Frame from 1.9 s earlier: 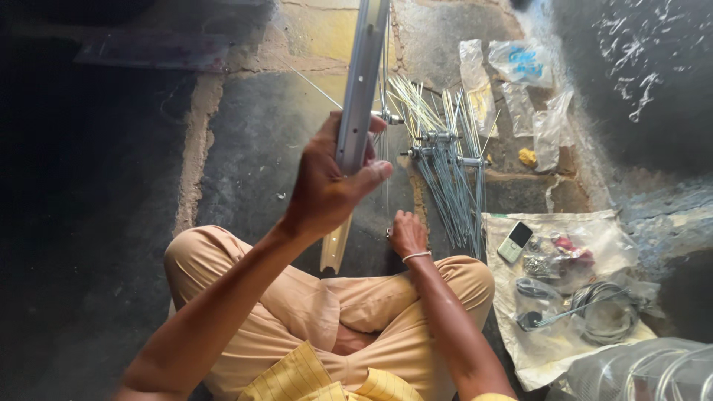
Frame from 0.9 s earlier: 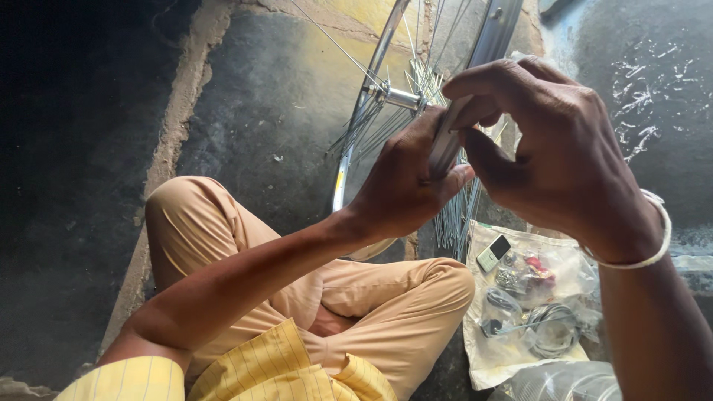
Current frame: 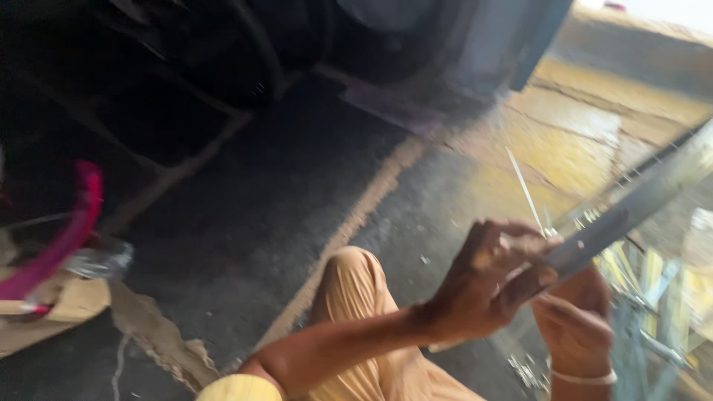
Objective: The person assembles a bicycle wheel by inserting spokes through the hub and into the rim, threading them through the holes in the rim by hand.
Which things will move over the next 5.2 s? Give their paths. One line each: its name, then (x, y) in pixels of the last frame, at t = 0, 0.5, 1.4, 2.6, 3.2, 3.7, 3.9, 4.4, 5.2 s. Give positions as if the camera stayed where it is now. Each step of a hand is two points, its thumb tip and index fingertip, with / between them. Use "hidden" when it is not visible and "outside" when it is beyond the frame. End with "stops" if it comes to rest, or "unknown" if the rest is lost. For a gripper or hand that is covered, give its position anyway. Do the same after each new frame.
silver bicycle wheel with hub and spokes: (590, 234) (613, 245) (601, 244) (612, 236) (621, 241) (625, 240) (624, 238) (634, 243) (632, 240)
left hand: (549, 277)/(550, 244) (556, 283)/(564, 252) (548, 277)/(557, 247) (546, 297)/(528, 264) (569, 312)/(546, 255) (565, 313)/(549, 262) (563, 309)/(548, 260) (570, 308)/(557, 261) (573, 300)/(559, 255)
right hand: (559, 293)/(555, 249) (562, 287)/(550, 255) (539, 272)/(532, 241) (525, 291)/(516, 278) (501, 242)/(516, 236) (496, 223)/(508, 221) (497, 234)/(503, 237) (499, 238)/(514, 232) (506, 229)/(516, 228)

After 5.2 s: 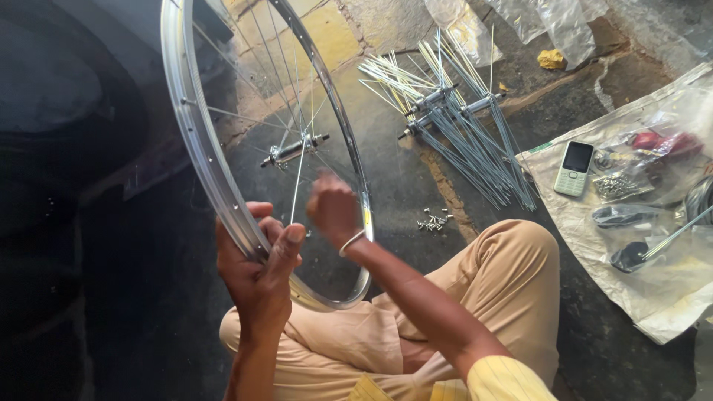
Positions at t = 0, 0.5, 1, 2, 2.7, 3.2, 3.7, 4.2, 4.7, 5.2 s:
silver bicycle wheel with hub and spokes: (281, 149) (280, 148) (269, 156) (251, 168) (219, 190) (213, 191) (219, 190) (254, 173) (269, 152) (275, 153)
left hand: (300, 229)/(268, 210) (296, 226)/(265, 208) (302, 230)/(272, 190) (312, 202)/(271, 178) (297, 210)/(247, 180) (297, 216)/(243, 189) (287, 223)/(255, 194) (222, 250)/(218, 219) (196, 270)/(201, 235) (200, 271)/(196, 237)
right hand: (310, 182)/(315, 172) (323, 176)/(326, 169) (298, 188)/(297, 164) (441, 209)/(445, 199) (239, 195)/(217, 179) (240, 201)/(216, 195) (230, 214)/(247, 202) (255, 227)/(244, 232) (236, 257)/(221, 238) (235, 260)/(224, 243)

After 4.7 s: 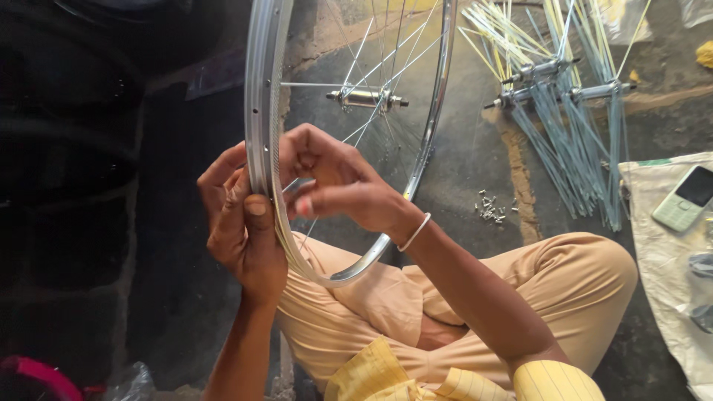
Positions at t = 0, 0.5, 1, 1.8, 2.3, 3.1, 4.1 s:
silver bicycle wheel with hub and spokes: (351, 100) (356, 102) (357, 102) (336, 95) (346, 83) (329, 86) (305, 101)
left hand: (259, 203)/(268, 169) (261, 204)/(262, 169) (262, 198)/(256, 167) (336, 206)/(310, 187) (363, 119)/(354, 91) (382, 129)/(361, 72) (367, 146)/(352, 101)
right hand: (297, 201)/(284, 176) (294, 201)/(285, 181) (288, 185)/(276, 192) (477, 184)/(481, 180) (492, 192)/(492, 187) (364, 86)/(359, 71) (330, 101)/(312, 79)

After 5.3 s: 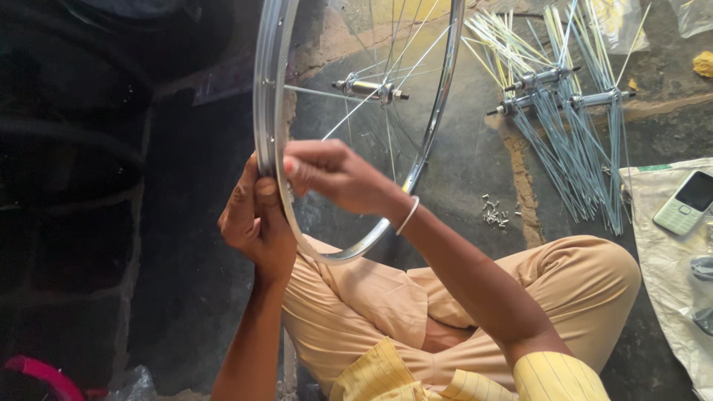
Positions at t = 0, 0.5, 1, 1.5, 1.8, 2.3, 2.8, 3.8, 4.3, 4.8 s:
silver bicycle wheel with hub and spokes: (359, 91) (358, 92) (358, 93) (356, 93) (361, 90) (349, 79) (353, 76) (344, 87) (349, 84) (358, 86)
left hand: (265, 182)/(255, 156) (265, 183)/(257, 156) (264, 189)/(255, 159) (269, 192)/(261, 160) (276, 198)/(261, 165) (333, 189)/(287, 148) (364, 210)/(323, 158) (363, 220)/(320, 165) (370, 224)/(328, 171) (378, 234)/(333, 176)
right hand: (288, 178)/(267, 166) (292, 174)/(273, 168) (296, 187)/(279, 174) (293, 183)/(284, 190) (299, 198)/(291, 174) (381, 147)/(391, 120) (363, 152)/(366, 134) (353, 154)/(349, 146) (326, 153)/(321, 137) (301, 57)/(273, 59)

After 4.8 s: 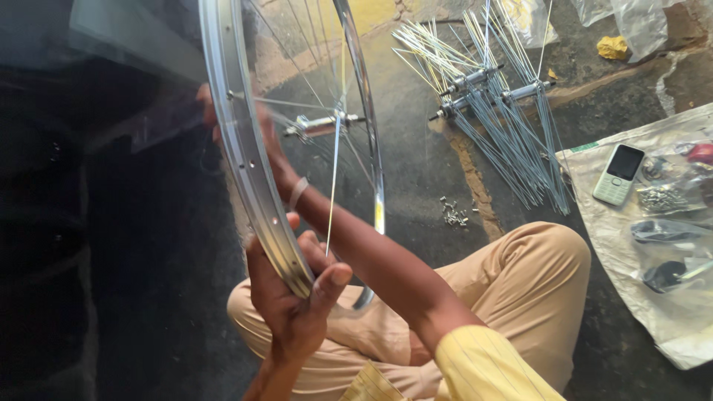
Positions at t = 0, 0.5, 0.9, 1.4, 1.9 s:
silver bicycle wheel with hub and spokes: (303, 126) (305, 130) (311, 135) (310, 133) (302, 143)
left hand: (345, 270)/(292, 218) (344, 250)/(287, 202) (345, 246)/(286, 200) (342, 243)/(281, 197) (335, 234)/(299, 177)
right hand: (244, 97)/(216, 101) (344, 151)/(348, 144) (361, 136)/(367, 140) (360, 139)/(365, 140) (327, 170)/(317, 135)

